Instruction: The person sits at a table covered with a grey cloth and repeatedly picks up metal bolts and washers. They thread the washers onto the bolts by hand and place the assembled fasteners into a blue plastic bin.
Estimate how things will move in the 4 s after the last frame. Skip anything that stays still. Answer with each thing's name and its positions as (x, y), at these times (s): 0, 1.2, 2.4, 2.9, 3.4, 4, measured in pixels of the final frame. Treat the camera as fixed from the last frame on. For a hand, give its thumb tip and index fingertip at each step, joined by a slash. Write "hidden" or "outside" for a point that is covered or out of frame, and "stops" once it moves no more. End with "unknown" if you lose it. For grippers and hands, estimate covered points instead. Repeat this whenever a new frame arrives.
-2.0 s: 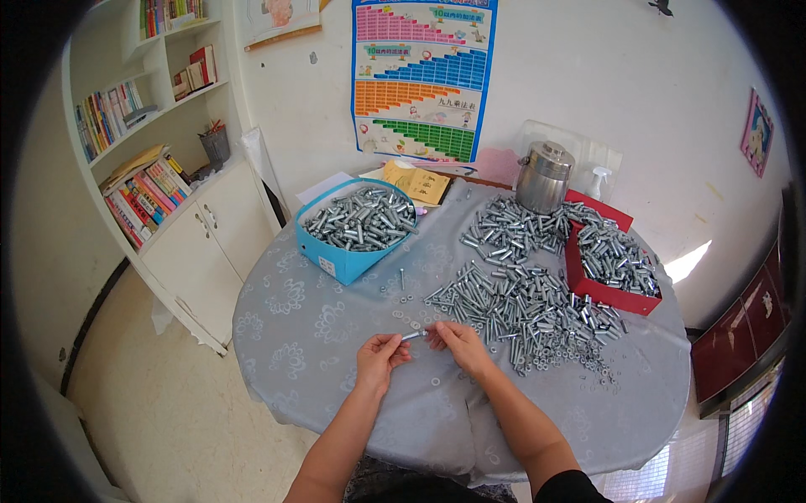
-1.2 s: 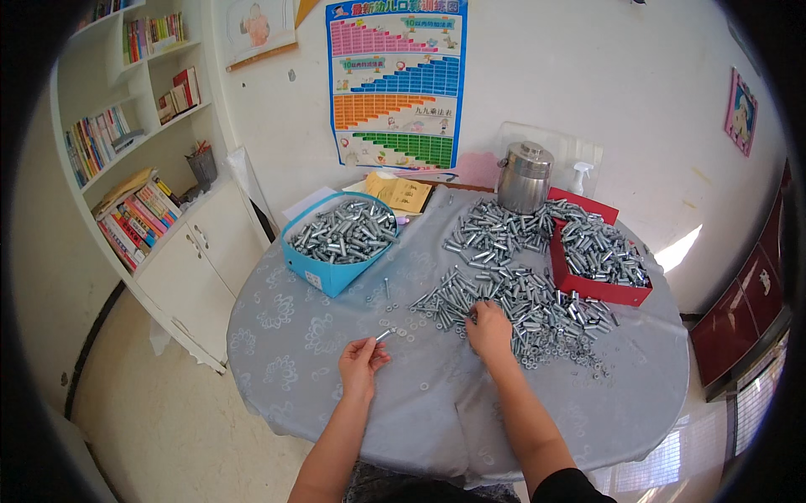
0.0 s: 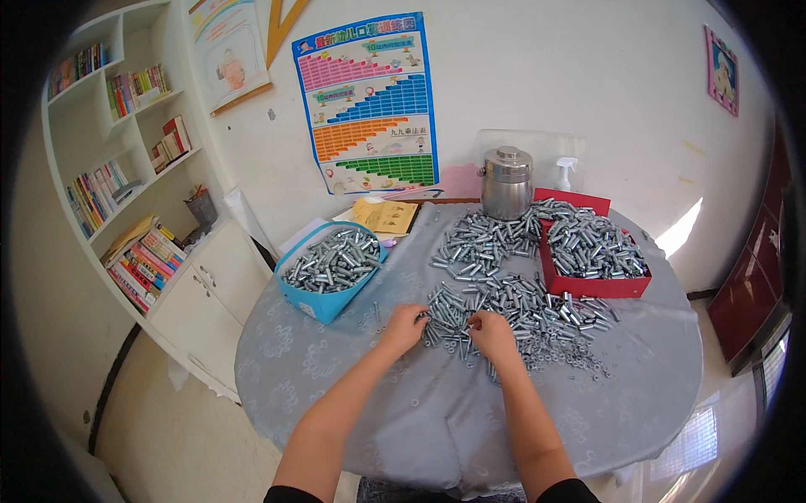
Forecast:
silver expansion bolt: hidden (457, 331) (395, 372) (380, 367) (376, 364) (389, 366)
left hand: (426, 319)/(426, 310) (431, 332)/(434, 324) (403, 376)/(398, 367) (388, 368)/(385, 362) (375, 363)/(370, 355) (376, 364)/(378, 361)
right hand: (473, 331)/(472, 323) (463, 339)/(463, 327) (409, 364)/(404, 356) (403, 374)/(403, 360) (421, 405)/(420, 396) (403, 369)/(405, 365)

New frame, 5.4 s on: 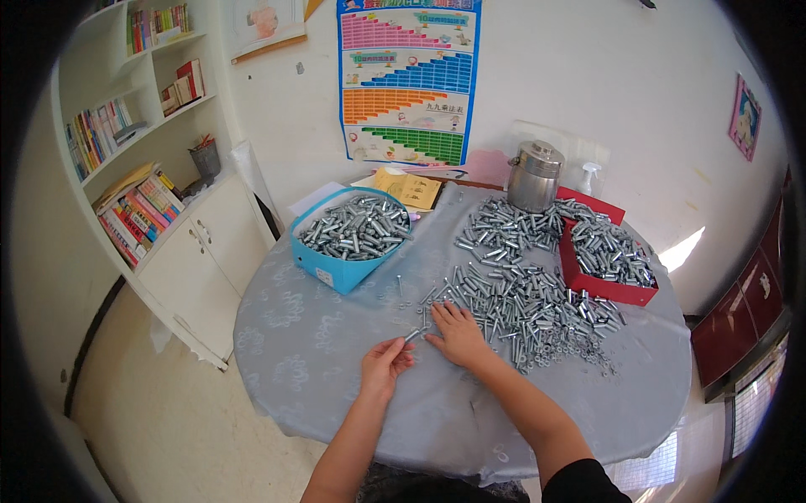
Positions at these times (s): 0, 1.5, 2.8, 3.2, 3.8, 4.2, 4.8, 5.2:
right hand: (430, 335)/(434, 309) (433, 322)/(429, 324) (423, 352)/(422, 339) (424, 354)/(422, 342) (435, 338)/(433, 331) (440, 330)/(433, 337) (444, 329)/(431, 335) (437, 334)/(427, 332)

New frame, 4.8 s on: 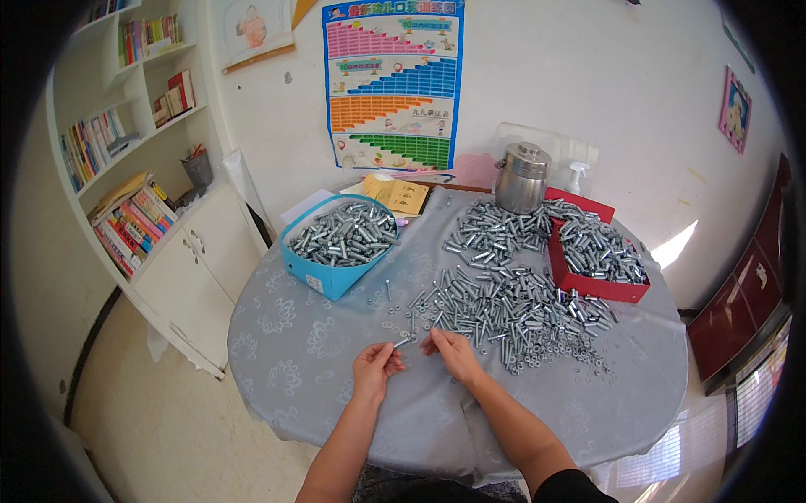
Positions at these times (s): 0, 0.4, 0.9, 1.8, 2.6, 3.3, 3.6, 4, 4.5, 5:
silver expansion bolt: (402, 342) (403, 343) (404, 343) (326, 234) hidden hidden hidden hidden hidden hidden
left hand: (389, 346)/(391, 346) (389, 346)/(391, 346) (390, 346)/(392, 346) (336, 242)/(332, 238) (378, 247)/(374, 229) (345, 223)/(340, 211) (347, 231)/(338, 217) (373, 247)/(371, 227) (351, 251)/(360, 245) (427, 280)/(436, 277)
right hand: (432, 332)/(420, 338) (425, 337)/(417, 336) (425, 337)/(425, 345) (460, 340)/(460, 333) stops

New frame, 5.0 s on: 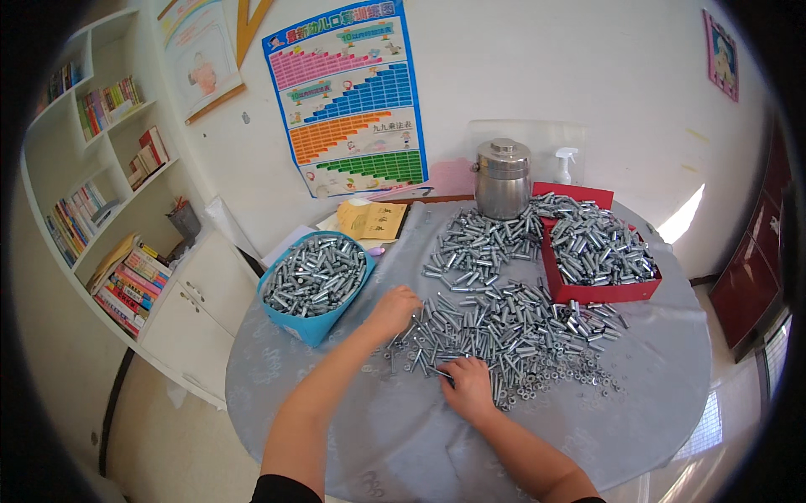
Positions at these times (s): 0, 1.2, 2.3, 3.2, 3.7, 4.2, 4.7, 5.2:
silver expansion bolt: (442, 372) (413, 381) (377, 373) (354, 371) (356, 371) (360, 371) (375, 374) (370, 366)
left hand: (408, 312)/(418, 307) (411, 387)/(410, 377) (385, 380)/(379, 369) (355, 370)/(346, 361) (355, 372)/(348, 362) (357, 371)/(352, 364) (362, 374)/(365, 370) (360, 372)/(365, 370)
right hand: (444, 378)/(443, 370) (436, 381)/(430, 374) (427, 387)/(422, 375) (403, 381)/(409, 374) (403, 382)/(404, 373) (397, 384)/(396, 374) (389, 373)/(389, 367) (417, 349)/(418, 342)

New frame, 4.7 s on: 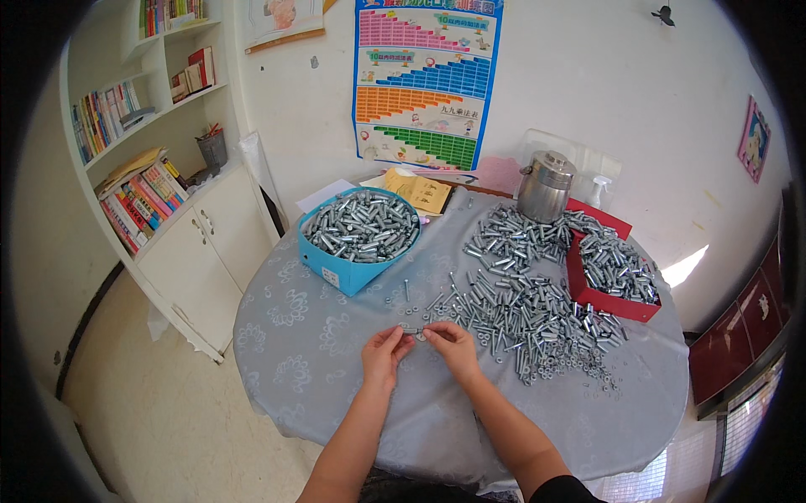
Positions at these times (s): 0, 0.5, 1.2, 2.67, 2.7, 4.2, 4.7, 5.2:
silver expansion bolt: (411, 333) (405, 325) (409, 325) (415, 329) (415, 329) (427, 335) stops
left hand: (398, 330)/(399, 328) (395, 329)/(398, 329) (398, 329)/(398, 329) (402, 330)/(406, 330) (403, 330)/(407, 330) (411, 334)/(412, 335) stops
right hand: (427, 333)/(427, 327) (452, 317)/(454, 311) (441, 323)/(443, 317) (443, 334)/(446, 324) (442, 332)/(445, 323) (451, 329)/(443, 329) (447, 331)/(444, 338) (449, 330)/(444, 341)

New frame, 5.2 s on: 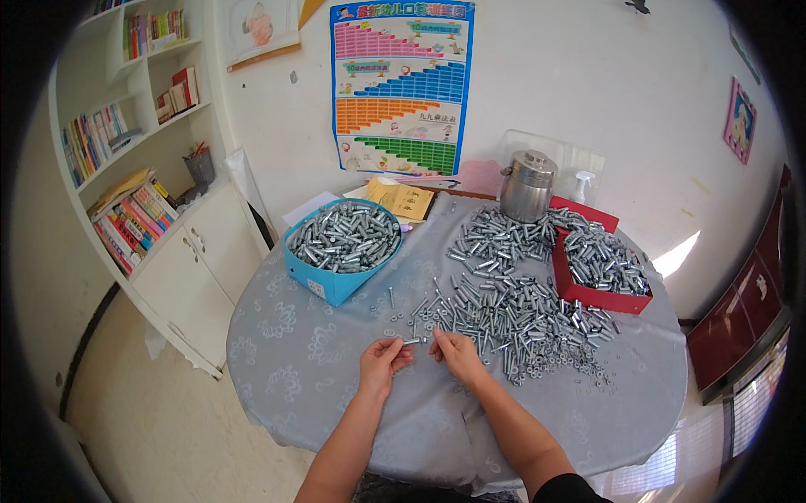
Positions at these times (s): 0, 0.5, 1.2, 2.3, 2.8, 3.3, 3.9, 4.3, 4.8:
silver expansion bolt: (413, 341) (411, 339) (361, 291) hidden hidden hidden hidden hidden hidden
silver expansion bolt: hidden hidden hidden (484, 305) (480, 300) (477, 296) (455, 328) (421, 347) (392, 340)
silver metal bolt sleeve: hidden hidden hidden hidden hidden (439, 311) (425, 342) (410, 349) (392, 340)
left hand: (398, 341)/(399, 341) (394, 340)/(395, 340) (351, 298)/(348, 299) (455, 303)/(465, 297) (453, 305)/(454, 303) (437, 310)/(438, 305) (430, 346)/(427, 336) (422, 357)/(416, 344) (394, 342)/(385, 331)
right hand: (434, 335)/(430, 345) (434, 334)/(425, 345) (478, 332)/(480, 326) (489, 311)/(492, 305) (487, 308)/(489, 301) (482, 302)/(483, 295) (444, 326)/(441, 318) (429, 346)/(427, 339) (435, 337)/(437, 331)

